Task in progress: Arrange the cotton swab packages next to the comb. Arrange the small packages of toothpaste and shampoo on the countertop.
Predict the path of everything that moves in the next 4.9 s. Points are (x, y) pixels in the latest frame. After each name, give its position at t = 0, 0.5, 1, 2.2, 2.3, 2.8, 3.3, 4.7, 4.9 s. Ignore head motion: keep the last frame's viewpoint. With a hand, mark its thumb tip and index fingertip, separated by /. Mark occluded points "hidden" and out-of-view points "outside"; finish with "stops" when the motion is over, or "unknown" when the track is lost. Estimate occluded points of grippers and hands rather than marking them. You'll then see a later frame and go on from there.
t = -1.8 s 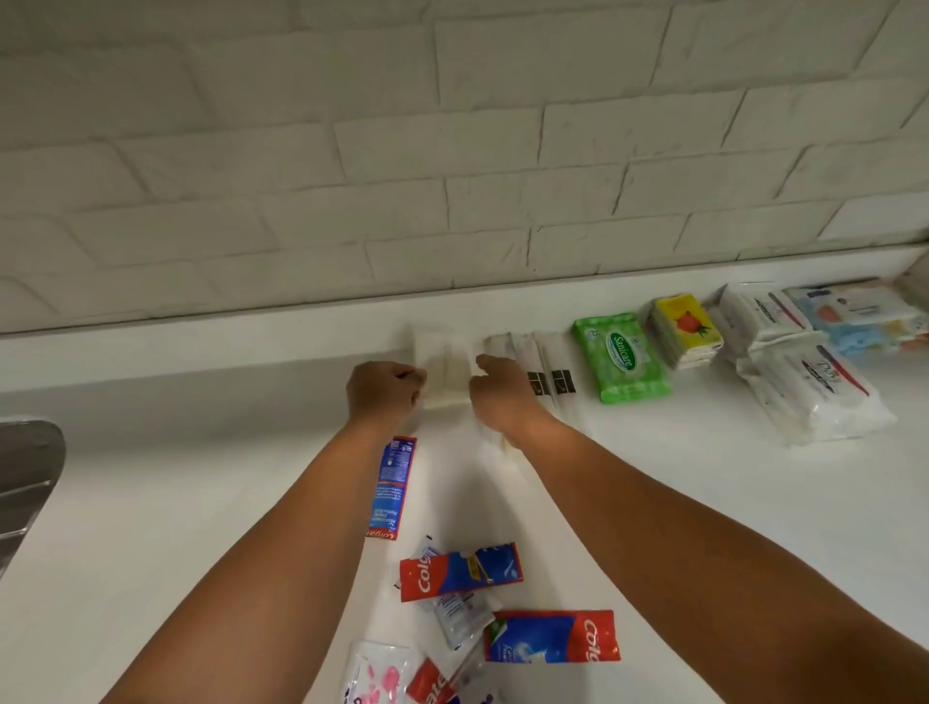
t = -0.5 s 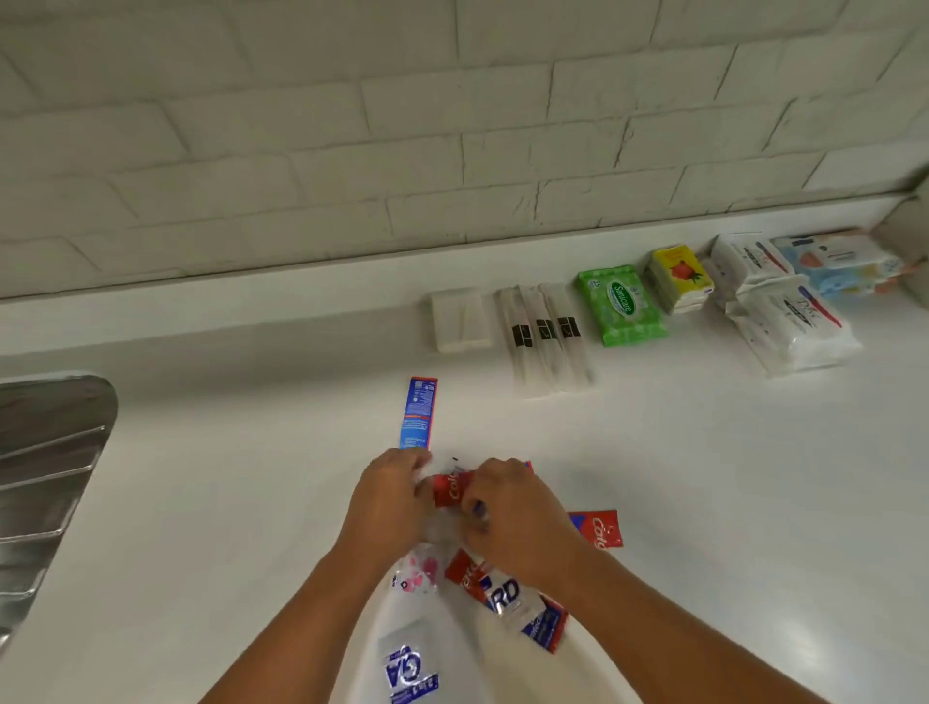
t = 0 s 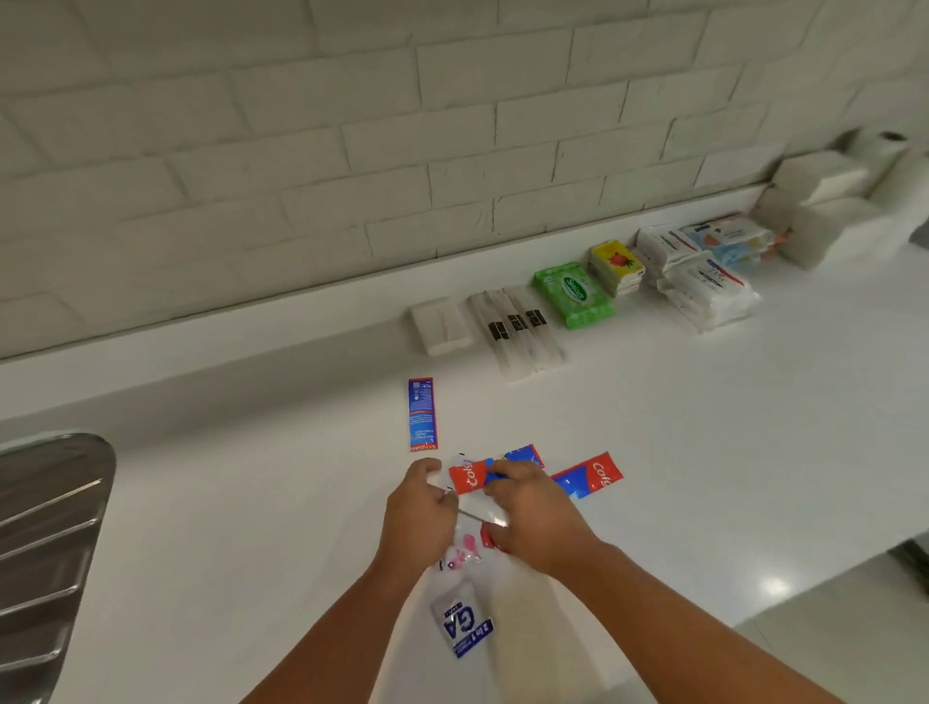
clear cotton swab packet: (475, 514) (471, 511) (479, 409) (439, 326) stops
red and blue toothpaste sachet marked 'ate': (422, 414) (422, 414) (422, 414) (422, 414) (422, 414) (422, 414) (422, 414) (382, 408) (386, 401)
left hand: (447, 489)/(442, 463) (449, 478)/(445, 488) (450, 420)/(453, 423) (427, 324)/(428, 334) (426, 327)/(422, 333) (428, 325)/(425, 343) (412, 383)/(405, 375) (360, 394)/(367, 395) (353, 393)/(355, 399)
right hand: (483, 529)/(480, 484) (496, 505)/(486, 495) (505, 401)/(514, 376) (470, 322)/(461, 316) (470, 326)/(458, 320) (467, 329)/(462, 316) (445, 370)/(441, 368) (391, 381)/(379, 385) (401, 391)/(403, 385)

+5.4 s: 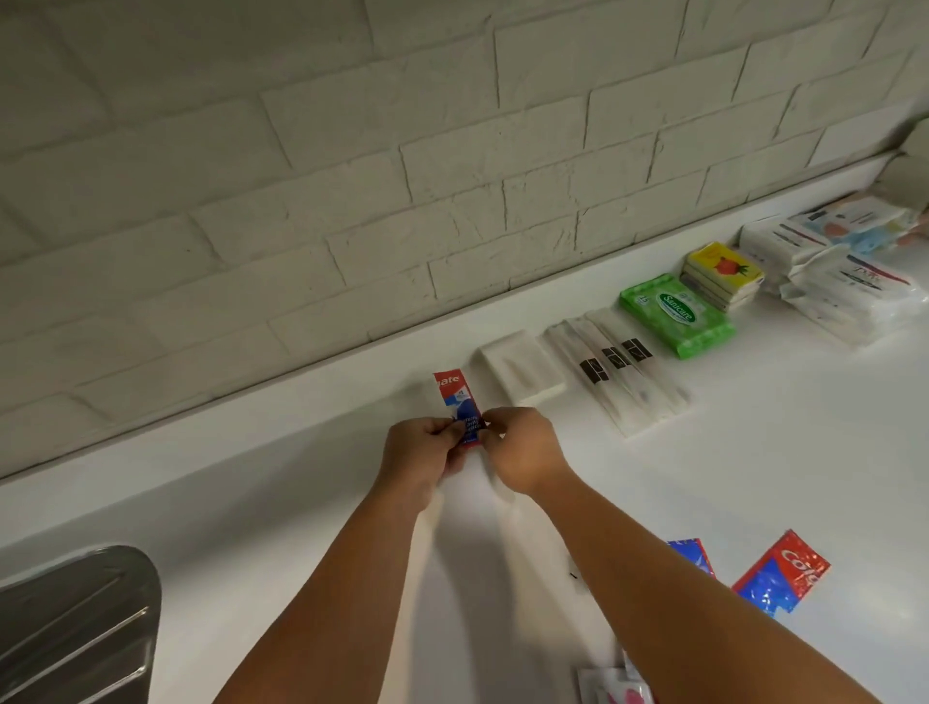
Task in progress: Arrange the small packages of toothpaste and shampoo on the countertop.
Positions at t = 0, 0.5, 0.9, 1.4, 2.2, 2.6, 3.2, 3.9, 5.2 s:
red and blue 'Colg' toothpaste sachet with yellow graphic: (682, 556) (682, 556) (682, 556) (682, 556) (675, 566) (624, 517) (445, 407) (442, 408) (459, 413)
left hand: (458, 429)/(464, 431) (473, 416)/(474, 423) (471, 416)/(473, 425) (484, 424)/(480, 439) (640, 579)/(623, 536) (595, 510)/(584, 488) (452, 442)/(459, 446) (462, 432)/(441, 436) (629, 508)/(615, 491)
right hand: (489, 428)/(480, 420) (497, 430)/(489, 432) (499, 426)/(496, 424) (540, 447)/(525, 436) (690, 567)/(659, 534) (641, 524)/(629, 528) (500, 426)/(489, 424) (488, 461)/(478, 423) (655, 495)/(632, 473)

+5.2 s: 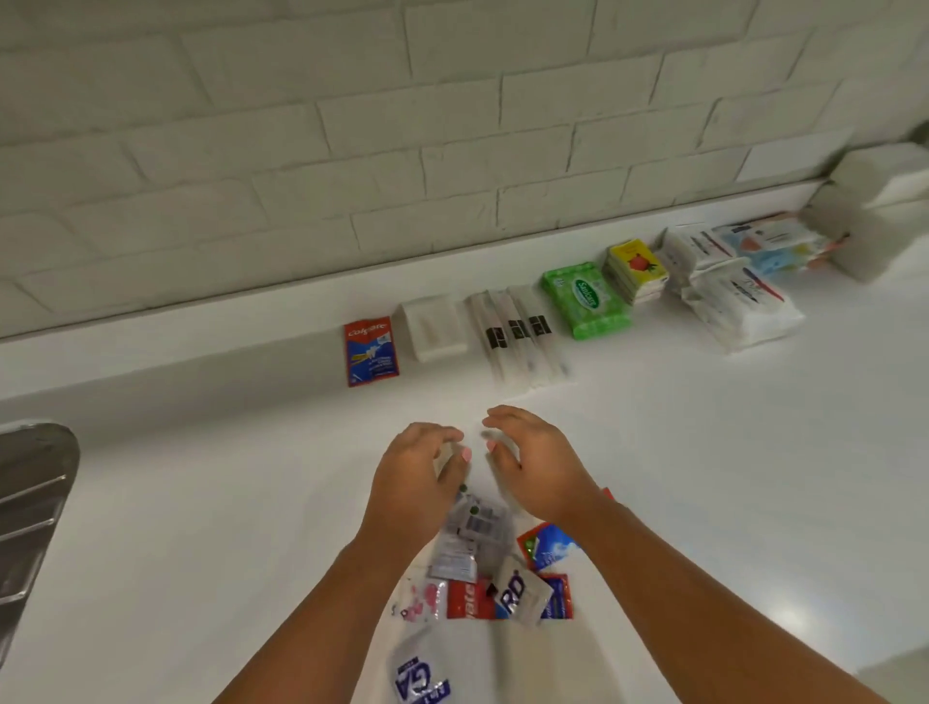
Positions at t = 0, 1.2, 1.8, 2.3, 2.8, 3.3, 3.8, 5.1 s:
red and blue toothpaste sachet marked 'Colg': (552, 541) (556, 488) (360, 353) stops
red and blue toothpaste sachet marked 'ate': (501, 598) (501, 598) (501, 598) (501, 598) (501, 598) (501, 598) (501, 598) (458, 519)
left hand: (464, 445)/(462, 431) (532, 501)/(532, 493) (355, 390)/(362, 387) (351, 369)/(351, 373) (351, 367)/(349, 374) (349, 385)/(348, 383) (470, 533)/(467, 516) (457, 526)/(440, 505)
right hand: (495, 440)/(485, 421) (582, 492)/(577, 490) (404, 377)/(401, 353) (381, 395)/(385, 371) (376, 394)/(380, 378) (398, 406)/(395, 388) (496, 521)/(481, 504) (501, 545)/(495, 543)

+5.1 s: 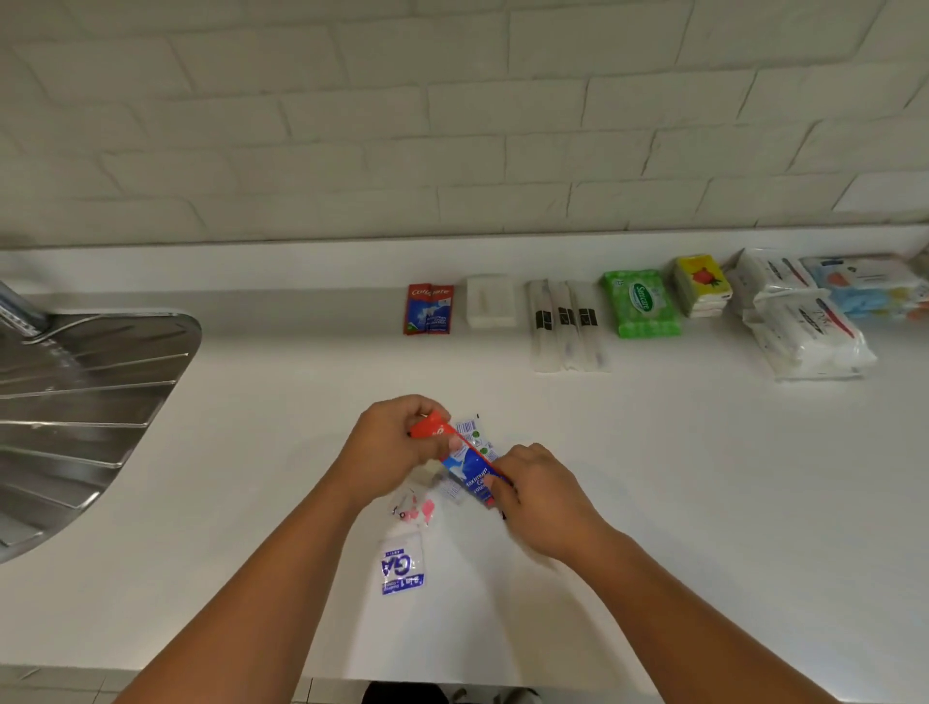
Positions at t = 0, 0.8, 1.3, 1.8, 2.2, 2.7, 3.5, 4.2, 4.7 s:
red and blue toothpaste sachet marked 'ate': (464, 459) (437, 314) (441, 308) (438, 311) (429, 310) (427, 309) (438, 307) stops
left hand: (455, 443)/(445, 425) (417, 331)/(418, 335) (434, 320)/(424, 333) (424, 335)/(408, 310) (422, 334)/(417, 312) (415, 335)/(415, 316) (416, 334)/(412, 315) (406, 360)/(404, 345) (449, 447)/(446, 415)
right hand: (490, 476)/(488, 478) (441, 330)/(432, 330) (447, 320)/(442, 326) (442, 320)/(447, 330) (429, 335)/(437, 315) (417, 327)/(423, 314) (424, 330)/(437, 317) (432, 360)/(439, 338) (484, 445)/(479, 423)

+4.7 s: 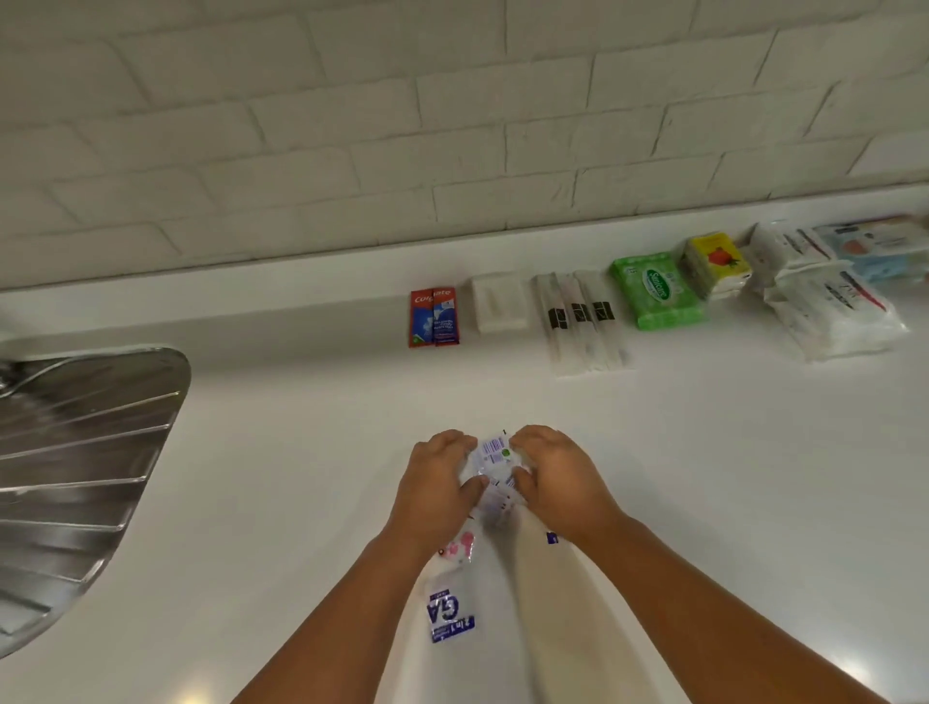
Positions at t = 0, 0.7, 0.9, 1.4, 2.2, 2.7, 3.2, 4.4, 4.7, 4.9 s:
white shampoo sachet marked 'GA': (495, 451) (504, 454) (494, 447) (431, 392) (378, 327) (380, 312) stops
white and pink shampoo sachet: (457, 546) (457, 546) (457, 546) (457, 546) (457, 546) (457, 546) (457, 546) (459, 540) (442, 517) (422, 473)
left hand: (483, 472)/(474, 437) (484, 493)/(482, 487) (467, 452)/(471, 461) (413, 394)/(417, 395) (360, 321)/(364, 311) (372, 310)/(372, 314) (371, 302)/(368, 307) (452, 549)/(459, 511) (433, 502)/(443, 489) (419, 456)/(429, 438)
right hand: (520, 467)/(510, 442) (517, 468)/(502, 447) (503, 448)/(495, 443) (437, 384)/(436, 376) (384, 328)/(384, 329) (387, 324)/(392, 305) (374, 320)/(378, 303) (459, 569)/(465, 520) (450, 531)/(458, 496) (441, 480)/(437, 473)

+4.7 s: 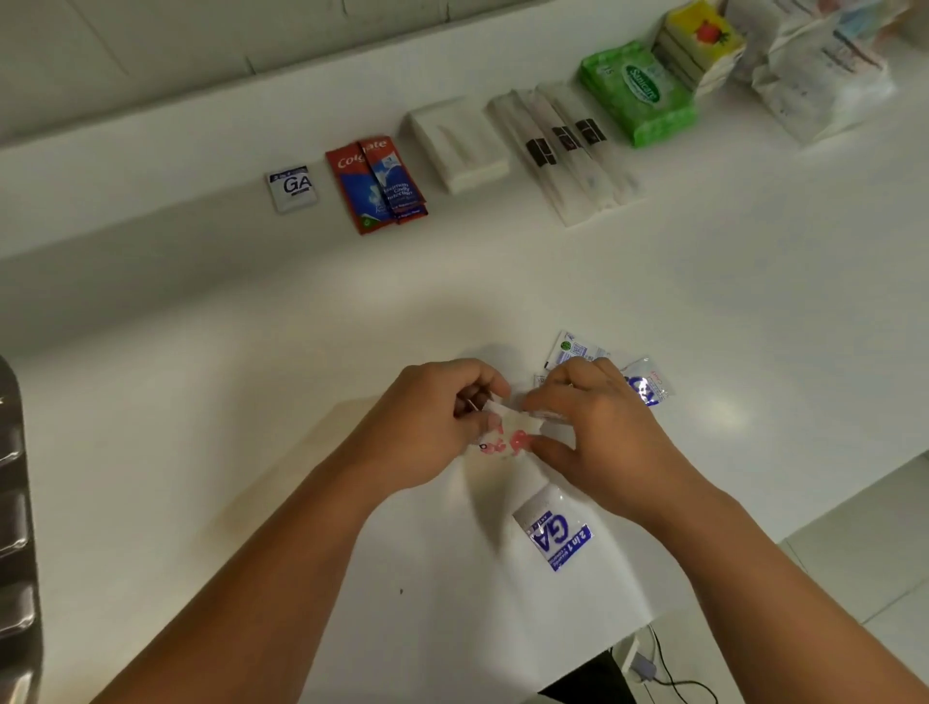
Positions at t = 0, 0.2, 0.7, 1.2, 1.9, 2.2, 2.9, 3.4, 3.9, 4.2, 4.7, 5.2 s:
white and pink shampoo sachet: (507, 433) (468, 390) (322, 280) (242, 202) stops
white shampoo sachet marked 'RD': (646, 385) (646, 385) (646, 385) (646, 385) (646, 385) (646, 385) (646, 385) (649, 386) (667, 373) (662, 345) (509, 301) (277, 196)
left hand: (492, 420)/(507, 401) (461, 371)/(472, 343) (309, 282)/(306, 274) (237, 185)/(240, 197) (240, 189)/(226, 198) (244, 193)/(234, 194) (551, 338)/(543, 312) (632, 391)/(624, 358) (661, 375)/(656, 369) (675, 337)/(674, 332) (491, 315)/(495, 311) (268, 211)/(269, 207)
right hand: (522, 444)/(515, 401) (494, 391)/(485, 384) (354, 285)/(343, 293) (307, 222)/(285, 211) (297, 222)/(277, 202) (324, 216)/(311, 196) (599, 328)/(583, 299) (665, 406)/(654, 375) (682, 372)/(663, 366) (671, 345)/(669, 356) (523, 315)/(527, 330) (339, 215)/(344, 198)

